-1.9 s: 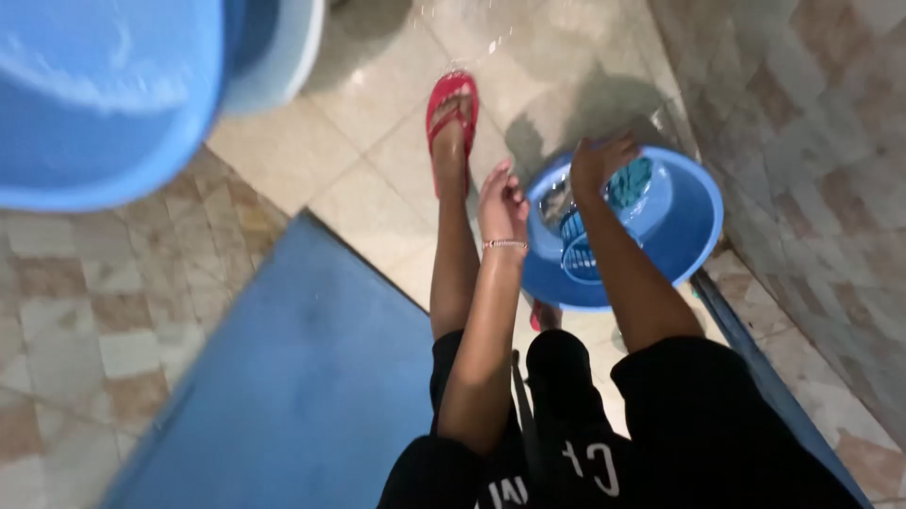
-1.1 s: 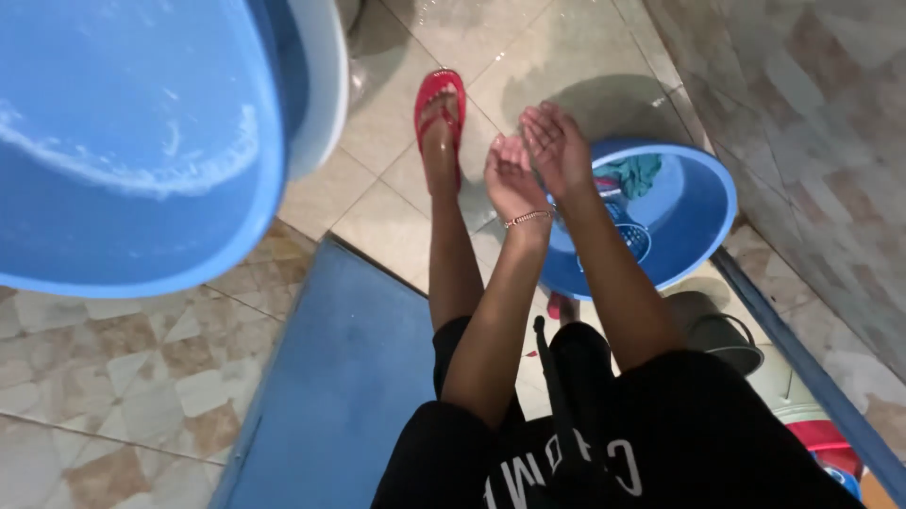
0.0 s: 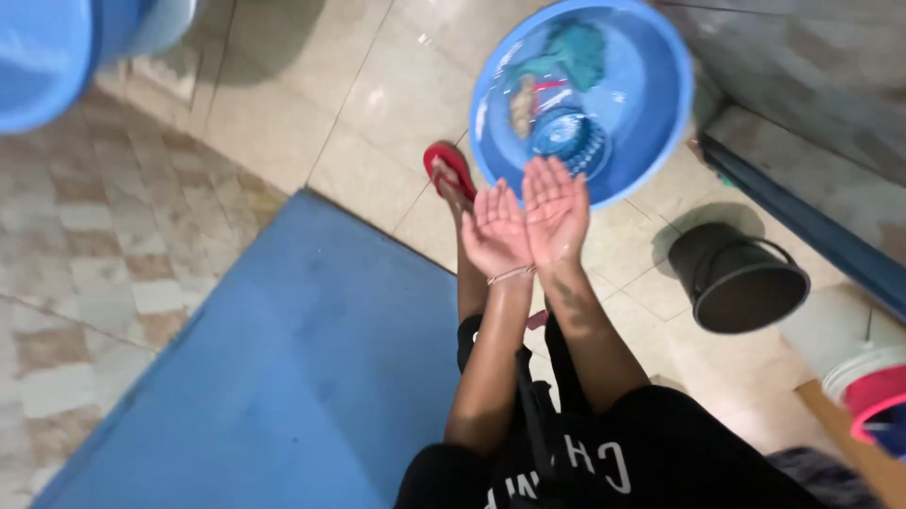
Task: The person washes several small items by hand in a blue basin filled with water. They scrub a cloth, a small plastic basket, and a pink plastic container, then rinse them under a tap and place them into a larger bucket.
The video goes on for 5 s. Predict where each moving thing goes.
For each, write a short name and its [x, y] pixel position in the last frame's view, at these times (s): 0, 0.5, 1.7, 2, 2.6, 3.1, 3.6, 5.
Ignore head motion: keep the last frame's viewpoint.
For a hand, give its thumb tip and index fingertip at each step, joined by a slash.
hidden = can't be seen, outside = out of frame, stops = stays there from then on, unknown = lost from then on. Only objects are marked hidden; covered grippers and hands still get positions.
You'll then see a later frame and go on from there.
left hand: [462, 214]/[484, 194] [553, 326]/[588, 296] [786, 396]/[809, 358] outside outside outside outside [606, 415]/[594, 406]
right hand: [584, 177]/[550, 159] [735, 360]/[693, 323] outside outside outside outside outside [553, 364]/[550, 361]

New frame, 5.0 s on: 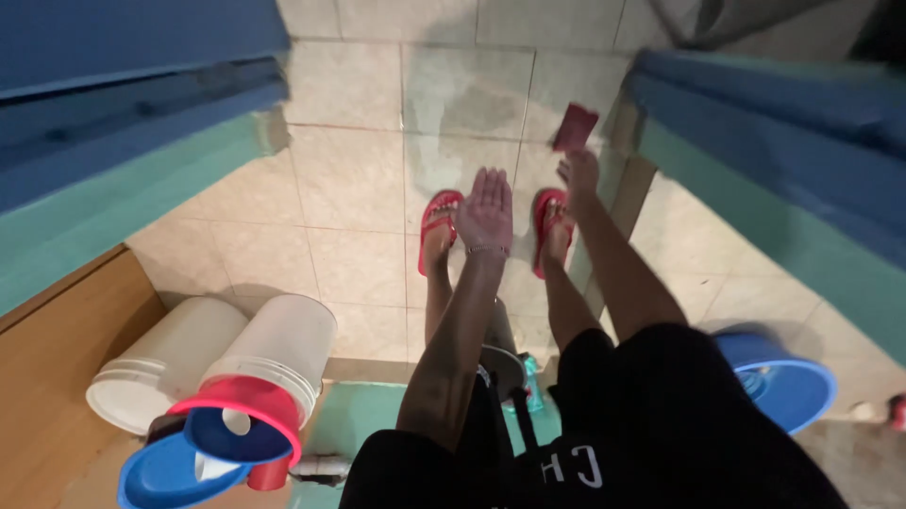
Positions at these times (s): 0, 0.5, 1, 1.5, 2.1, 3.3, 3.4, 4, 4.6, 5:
small blue plastic basket: [736, 392] [736, 392] [736, 392] [736, 392] [736, 392] [736, 392] [736, 392] [736, 392] [736, 392] [746, 427]
dark red scouring pad: [575, 127] [533, 153] [511, 257] outside outside outside outside outside [740, 434] [740, 434]
left hand: [470, 193]/[484, 170] [447, 209]/[463, 198] [474, 257]/[474, 241] outside outside outside outside outside [820, 406]/[803, 399] [806, 413]/[791, 407]
right hand: [569, 146]/[573, 141] [528, 144]/[532, 140] [523, 274]/[504, 247] outside outside outside outside outside [717, 407]/[696, 408] [698, 411]/[703, 425]

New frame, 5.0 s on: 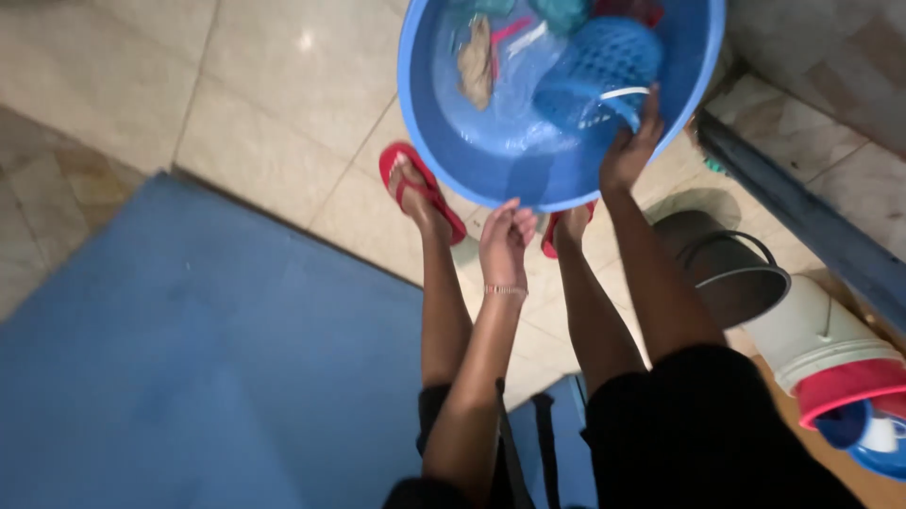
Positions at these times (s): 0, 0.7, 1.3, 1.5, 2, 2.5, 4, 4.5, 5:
small blue plastic basket: [599, 78] [514, 98] [445, 155] [432, 149] [483, 172] hidden hidden hidden hidden
dark red scouring pad: [630, 10] [630, 10] [623, 18] [573, 65] [466, 287] hidden hidden hidden hidden
left hand: [505, 214]/[515, 203] [465, 206]/[472, 196] [450, 206]/[442, 188] [448, 200]/[426, 185] [479, 230]/[473, 212] outside unknown
right hand: [628, 135]/[652, 93] [499, 125]/[493, 130] [587, 90]/[581, 59] [548, 81]/[562, 66] [518, 236]/[523, 214] unknown

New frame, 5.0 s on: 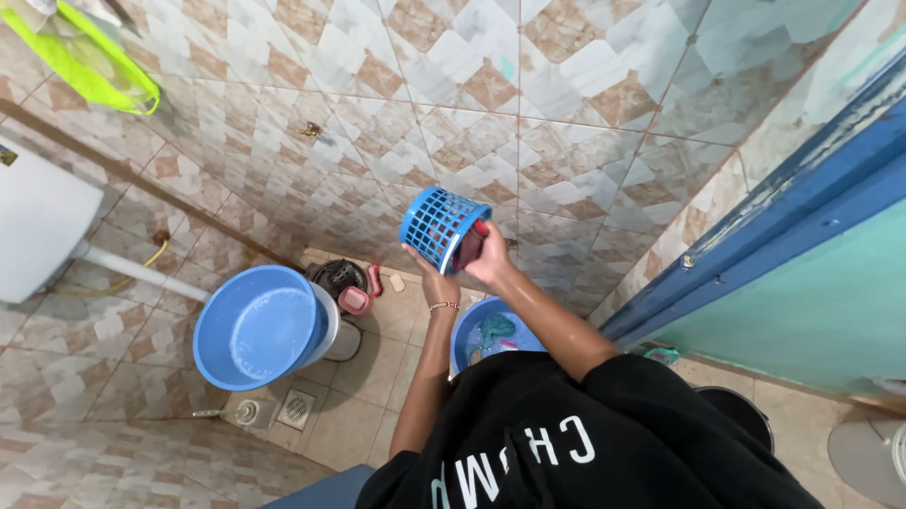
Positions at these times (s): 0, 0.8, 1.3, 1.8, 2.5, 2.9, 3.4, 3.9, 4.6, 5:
small blue plastic basket: [443, 229] [406, 230] [429, 250] [444, 271] [465, 253] [452, 230] [441, 255] [445, 249] [475, 264] [444, 245]
dark red scouring pad: [471, 243] [480, 277] [455, 197] [435, 230] [450, 246] [459, 255] [462, 211] [468, 260] [455, 260] [477, 236]
left hand: [445, 267]/[404, 247] [369, 259]/[382, 255] [372, 255]/[394, 265] [404, 251]/[417, 265] [404, 245]/[429, 238] [424, 245]/[439, 232] [409, 264]/[422, 255] [418, 249]/[426, 255] [438, 250]/[443, 264] [458, 255]/[457, 269]
right hand: [478, 215]/[455, 213] [472, 246]/[469, 261] [451, 206]/[448, 180] [440, 240]/[437, 194] [487, 217]/[477, 207] [459, 266]/[461, 231] [456, 211]/[453, 190] [444, 277]/[433, 259] [466, 243]/[450, 240] [480, 212]/[467, 215]

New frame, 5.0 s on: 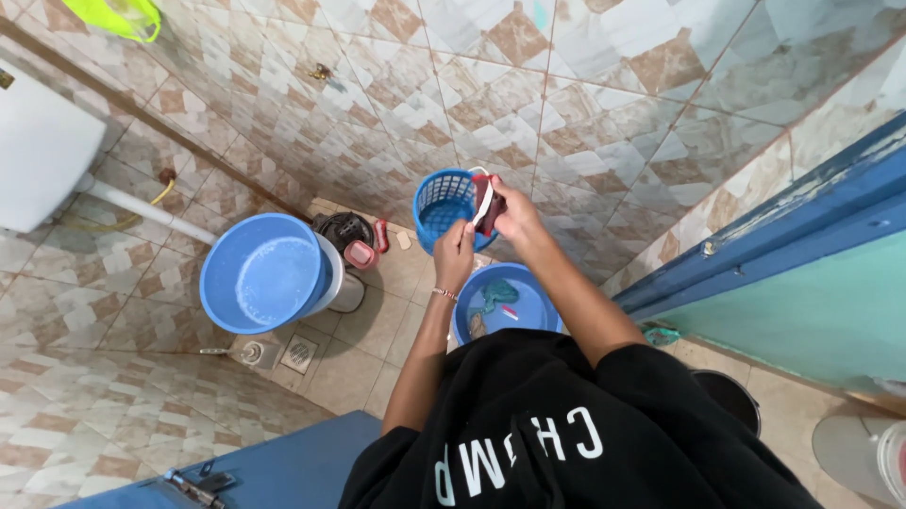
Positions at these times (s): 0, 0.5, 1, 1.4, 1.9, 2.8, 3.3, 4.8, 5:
small blue plastic basket: [453, 211] [470, 230] [474, 235] [477, 243] [434, 258] [442, 336] [419, 341] [409, 309] [409, 309]
dark red scouring pad: [488, 204] [487, 208] [455, 225] [513, 209] [520, 227] [514, 324] [517, 337] stops
teal cloth: [498, 293] [498, 293] [498, 293] [498, 293] [498, 293] [498, 293] [495, 307] [405, 317] [400, 312]
left hand: [468, 223]/[465, 236] [471, 239]/[473, 249] [463, 227]/[467, 243] [454, 237]/[436, 234] [414, 278]/[408, 264] [460, 344]/[457, 340] [434, 349]/[438, 347] [389, 323]/[405, 309] [389, 334]/[400, 313]
right hand: [494, 177]/[480, 179] [495, 183]/[487, 186] [465, 209]/[462, 215] [526, 177]/[512, 203] [532, 204]/[528, 214] [505, 321]/[507, 325] [502, 308]/[506, 297] [418, 331]/[410, 339] [418, 319]/[399, 324]

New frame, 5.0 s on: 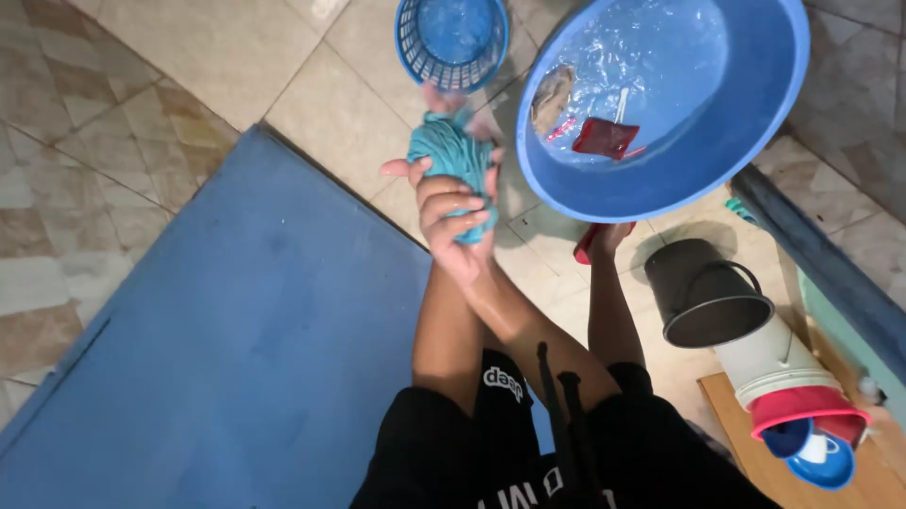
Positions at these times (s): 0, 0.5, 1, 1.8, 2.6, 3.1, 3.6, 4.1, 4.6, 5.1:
small blue plastic basket: [452, 34] [452, 34] [452, 34] [460, 81] [605, 81] [563, 87] [522, 163] [526, 131] [526, 127] [517, 132]
teal cloth: [453, 163] [454, 140] [493, 114] [662, 84] [662, 84] [662, 84] [662, 84] [662, 84] hidden hidden
pinkish red clothes peg: [633, 153] [633, 153] [633, 153] [633, 153] [633, 153] [633, 153] [633, 153] [633, 153] [615, 173] hidden
left hand: [376, 164]/[432, 88] [470, 105]/[460, 93] [435, 80]/[457, 89] [479, 106]/[499, 99] [494, 124]/[504, 116] [507, 157]/[495, 150] [504, 201]/[508, 195] [517, 179]/[524, 172] [513, 177]/[520, 170] [507, 181]/[510, 175]
right hand: [494, 176]/[425, 168] [430, 174]/[431, 174] [501, 123]/[509, 103] [466, 156]/[551, 79] [611, 84]/[616, 71] [592, 102]/[608, 63] [567, 194]/[560, 163] [543, 146]/[542, 138] [594, 164]/[599, 156] [624, 148]/[622, 150]

